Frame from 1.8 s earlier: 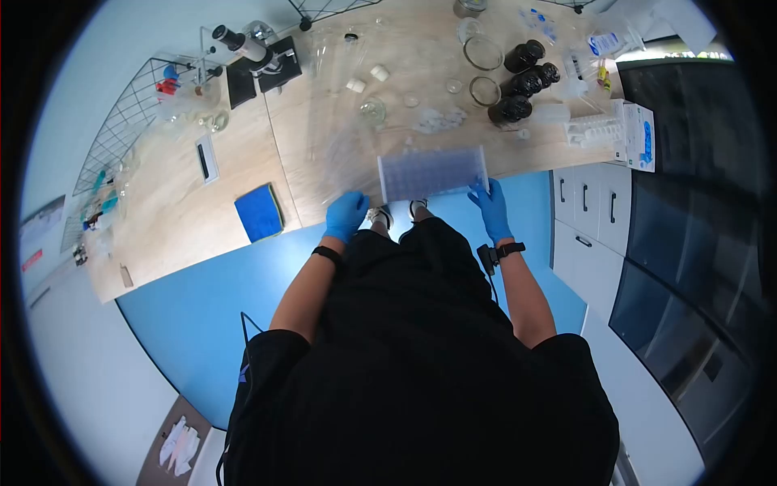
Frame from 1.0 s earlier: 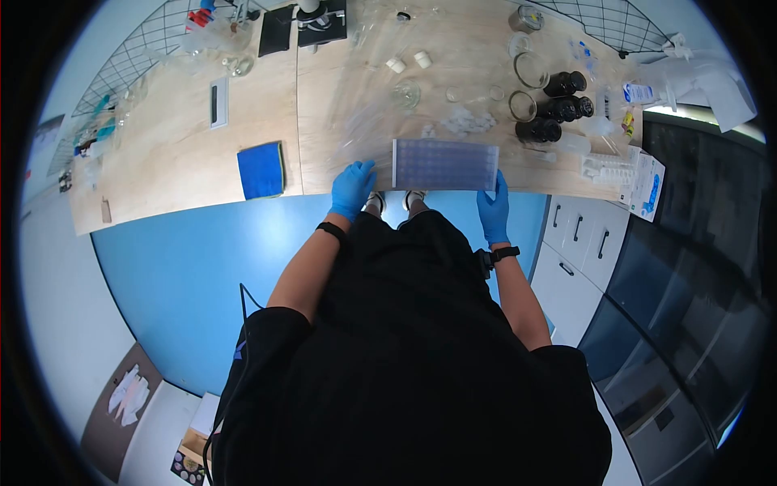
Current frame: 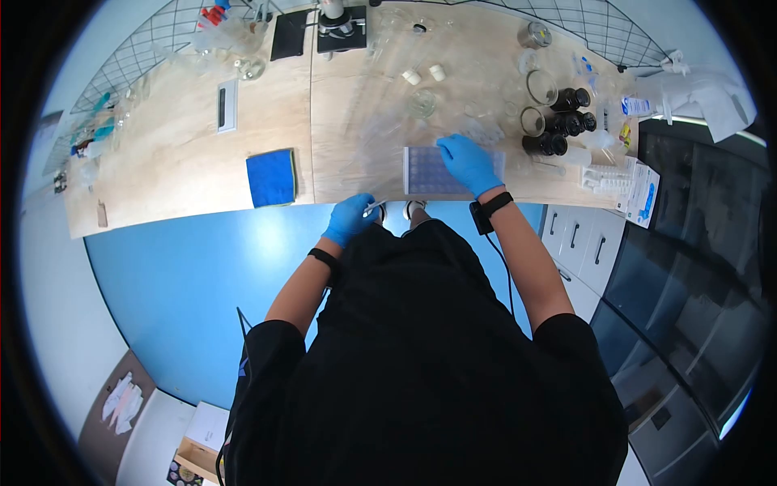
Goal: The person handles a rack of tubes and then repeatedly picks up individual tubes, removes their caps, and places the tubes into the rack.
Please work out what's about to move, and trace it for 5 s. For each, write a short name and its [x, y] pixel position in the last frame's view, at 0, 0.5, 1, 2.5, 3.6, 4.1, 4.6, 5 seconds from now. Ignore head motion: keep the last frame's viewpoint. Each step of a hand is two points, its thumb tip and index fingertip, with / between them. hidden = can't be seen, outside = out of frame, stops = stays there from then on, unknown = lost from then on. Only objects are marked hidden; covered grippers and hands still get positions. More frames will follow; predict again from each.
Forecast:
clear test tube: [373, 209] [367, 204] [409, 200] [429, 189] [438, 196] [381, 174] [361, 186] [362, 191]
small white tube cap: hidden hidden hidden [469, 183] [452, 188] [391, 159] [366, 170] [367, 175]
left hand: [378, 208]/[371, 201] [376, 200]/[374, 187] [412, 206]/[416, 186] [436, 196]/[438, 184] [433, 203]/[443, 191] [383, 184]/[386, 171] [362, 193]/[364, 180] [363, 197]/[364, 185]
right hand: [445, 148]/[441, 142] [448, 147]/[440, 142] [443, 141]/[443, 140] [473, 187]/[473, 182] [462, 192]/[457, 185] [437, 139]/[442, 118] [458, 106]/[456, 90] [466, 91]/[463, 83]

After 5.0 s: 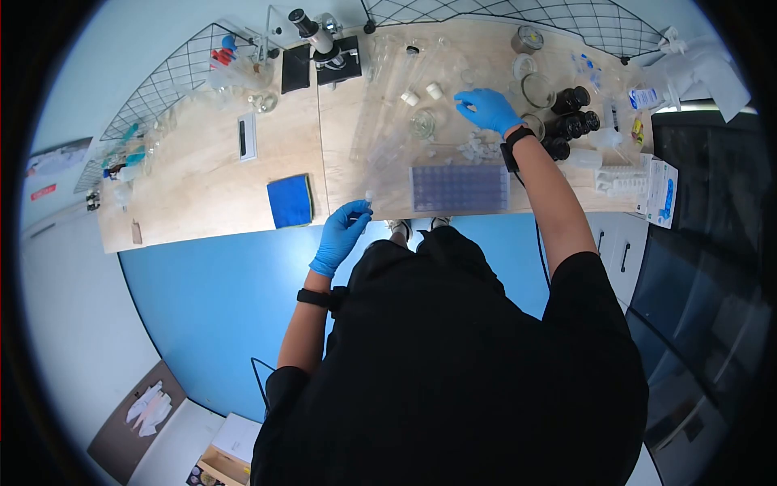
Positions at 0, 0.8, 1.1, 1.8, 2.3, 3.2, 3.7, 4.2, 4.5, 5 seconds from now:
clear test tube: [364, 210] [403, 198] [433, 185] [420, 168] [419, 174] stops
clear test tube: hidden hidden hidden hidden hidden hidden hidden [403, 221] [411, 203] [403, 203]
small white tube cap: [369, 196] [417, 186] [443, 177] [427, 162] [423, 166] [417, 173] stops
left hand: [366, 216]/[368, 205] [403, 205]/[407, 192] [433, 192]/[443, 180] [425, 171]/[428, 159] [416, 170]/[418, 161] [395, 201]/[391, 194] [383, 210]/[383, 202] [407, 227]/[407, 215] [412, 210]/[411, 198] [402, 209]/[403, 198]
right hand: [460, 106]/[457, 98] [448, 188]/[442, 172] [451, 174]/[445, 157] [432, 169]/[432, 160] [422, 176]/[420, 168] [439, 196]/[440, 186] [446, 204]/[444, 197] [411, 226]/[406, 210] [423, 205]/[416, 193] [431, 149]/[429, 152]

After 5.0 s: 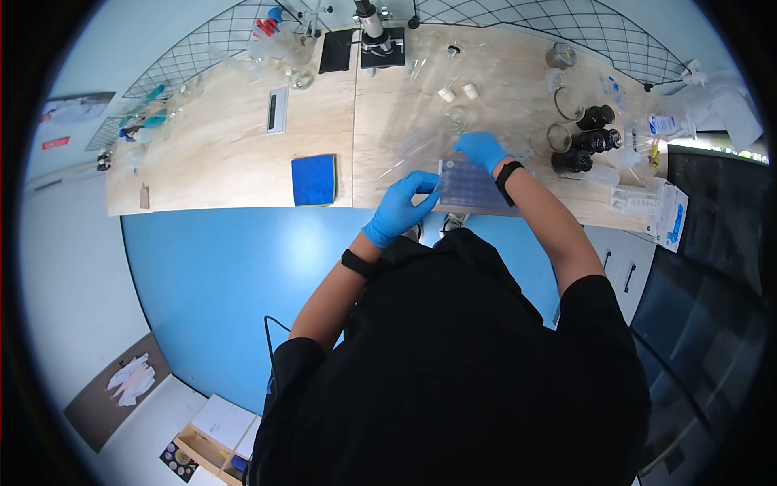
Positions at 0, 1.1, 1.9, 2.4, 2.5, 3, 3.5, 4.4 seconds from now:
clear test tube: [437, 190] [470, 175] [466, 164] [463, 166] [463, 165] [460, 168] stops
small white tube cap: hidden [483, 165] [475, 158] [467, 161] [465, 161] [459, 164] stops
left hand: [436, 195]/[438, 184] [460, 188]/[467, 180] [456, 177]/[463, 165] [448, 165]/[446, 157] [448, 165]/[445, 159] [449, 165]/[445, 162] [444, 163]/[440, 159] [417, 204]/[417, 197]
right hand: [462, 146]/[459, 148] [493, 172]/[490, 161] [484, 171]/[481, 158] [472, 170]/[475, 160] [468, 168]/[471, 158] [462, 170]/[463, 165] [465, 172]/[468, 162] [486, 202]/[486, 195]

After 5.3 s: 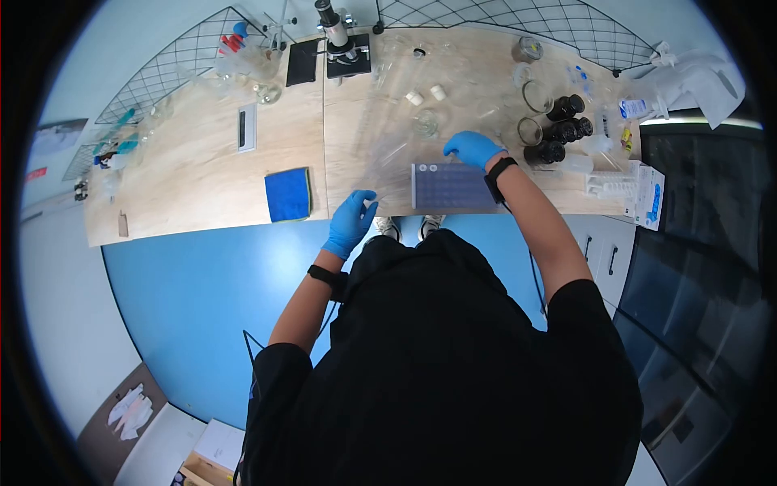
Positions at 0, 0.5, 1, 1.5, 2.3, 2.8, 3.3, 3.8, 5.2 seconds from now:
clear test tube: [371, 204] [396, 200] [442, 174] [446, 182] [455, 169] [457, 167] [443, 174] stops
small white tube cap: hidden [447, 143] [452, 162] [461, 174] [468, 161] [461, 162] [452, 166] [444, 170] [444, 170]
left hand: [375, 206]/[373, 196] [406, 202]/[409, 190] [433, 188]/[441, 174] [438, 192]/[447, 180] [444, 179]/[453, 167] [428, 163]/[430, 155] [412, 169]/[414, 165] [377, 205]/[383, 201] [413, 187]/[420, 165]
right hand: [456, 152]/[449, 153] [448, 148]/[444, 140] [457, 166]/[451, 155] [472, 182]/[466, 167] [472, 180]/[472, 154] [463, 167]/[464, 158] [443, 174]/[443, 167] [450, 178]/[448, 172] [466, 150]/[465, 146]

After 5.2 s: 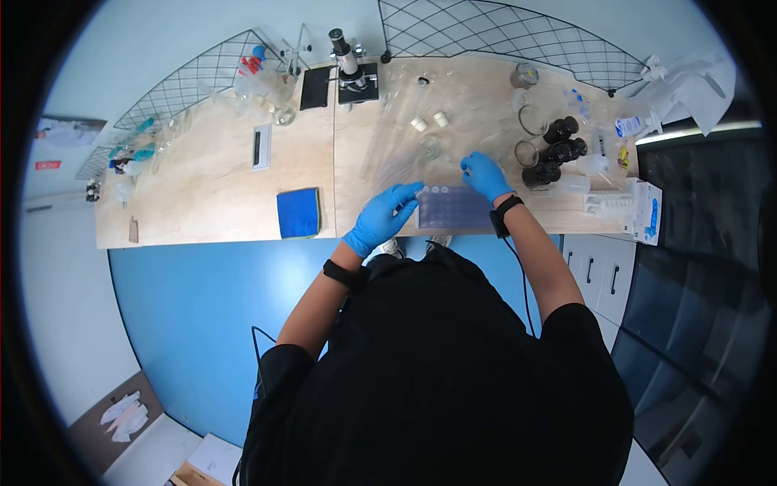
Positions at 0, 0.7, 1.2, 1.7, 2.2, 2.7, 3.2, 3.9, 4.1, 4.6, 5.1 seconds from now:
clear test tube: [410, 199] [447, 183] [443, 191] [456, 182] [455, 180] [453, 188] stops
clear test tube: hidden hidden hidden hidden hidden hidden hidden hidden hidden [396, 213] [408, 202]
small white tube cap: hidden [464, 175] [457, 184] [465, 177] hidden hidden hidden hidden hidden [453, 189] [453, 189]
left hand: [415, 205]/[422, 185] [439, 193]/[445, 176] [443, 198]/[449, 184] [459, 187]/[464, 176] [457, 180]/[459, 176] [452, 188]/[449, 185] [454, 191]/[448, 187] [387, 200]/[387, 195] [379, 211]/[377, 206] [384, 219]/[384, 216] [406, 209]/[406, 202]
right hand: [466, 173]/[466, 169] [469, 181]/[473, 171] [466, 190]/[462, 183] [471, 184]/[471, 175] [466, 186]/[466, 175] [454, 193]/[455, 183] [457, 198]/[458, 188] [429, 176]/[428, 171] [402, 190]/[398, 185] [405, 212]/[402, 208] [467, 166]/[464, 161]

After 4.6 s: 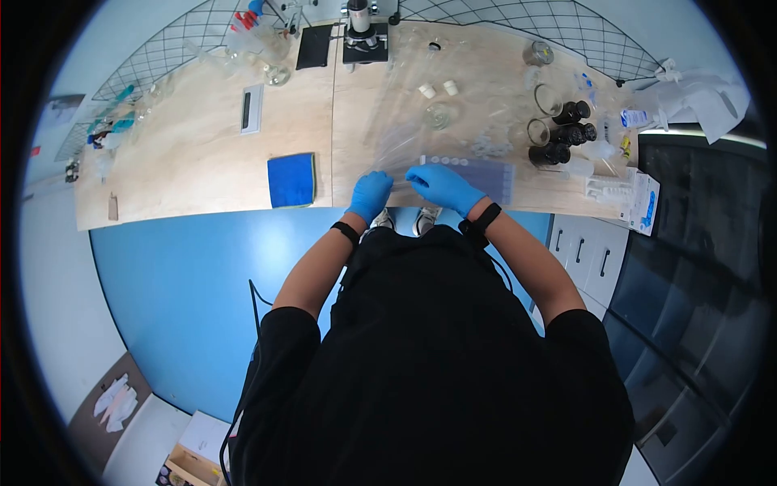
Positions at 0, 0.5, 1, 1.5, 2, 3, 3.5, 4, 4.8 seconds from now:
clear test tube: [396, 182] [420, 173] [448, 163] [471, 159] [475, 162] [476, 158] [469, 164] stops
clear test tube: hidden hidden hidden hidden hidden hidden hidden [456, 137] [475, 129]
small white tube cap: hidden hidden hidden [491, 150] [495, 152] [483, 154] [471, 162] stops
left hand: [385, 189]/[385, 185] [419, 181]/[419, 173] [452, 168]/[453, 156] [467, 169]/[470, 157] [469, 172]/[476, 161] [462, 154]/[465, 150] [455, 162]/[457, 155] [444, 142]/[442, 139] [473, 135]/[480, 122]
right hand: [413, 183]/[409, 178] [481, 139]/[478, 134] [463, 138]/[461, 136] [501, 154]/[500, 147] [507, 159]/[503, 146] [487, 162]/[490, 150] [475, 169]/[475, 156] [471, 148]/[469, 141] [483, 135]/[483, 124]

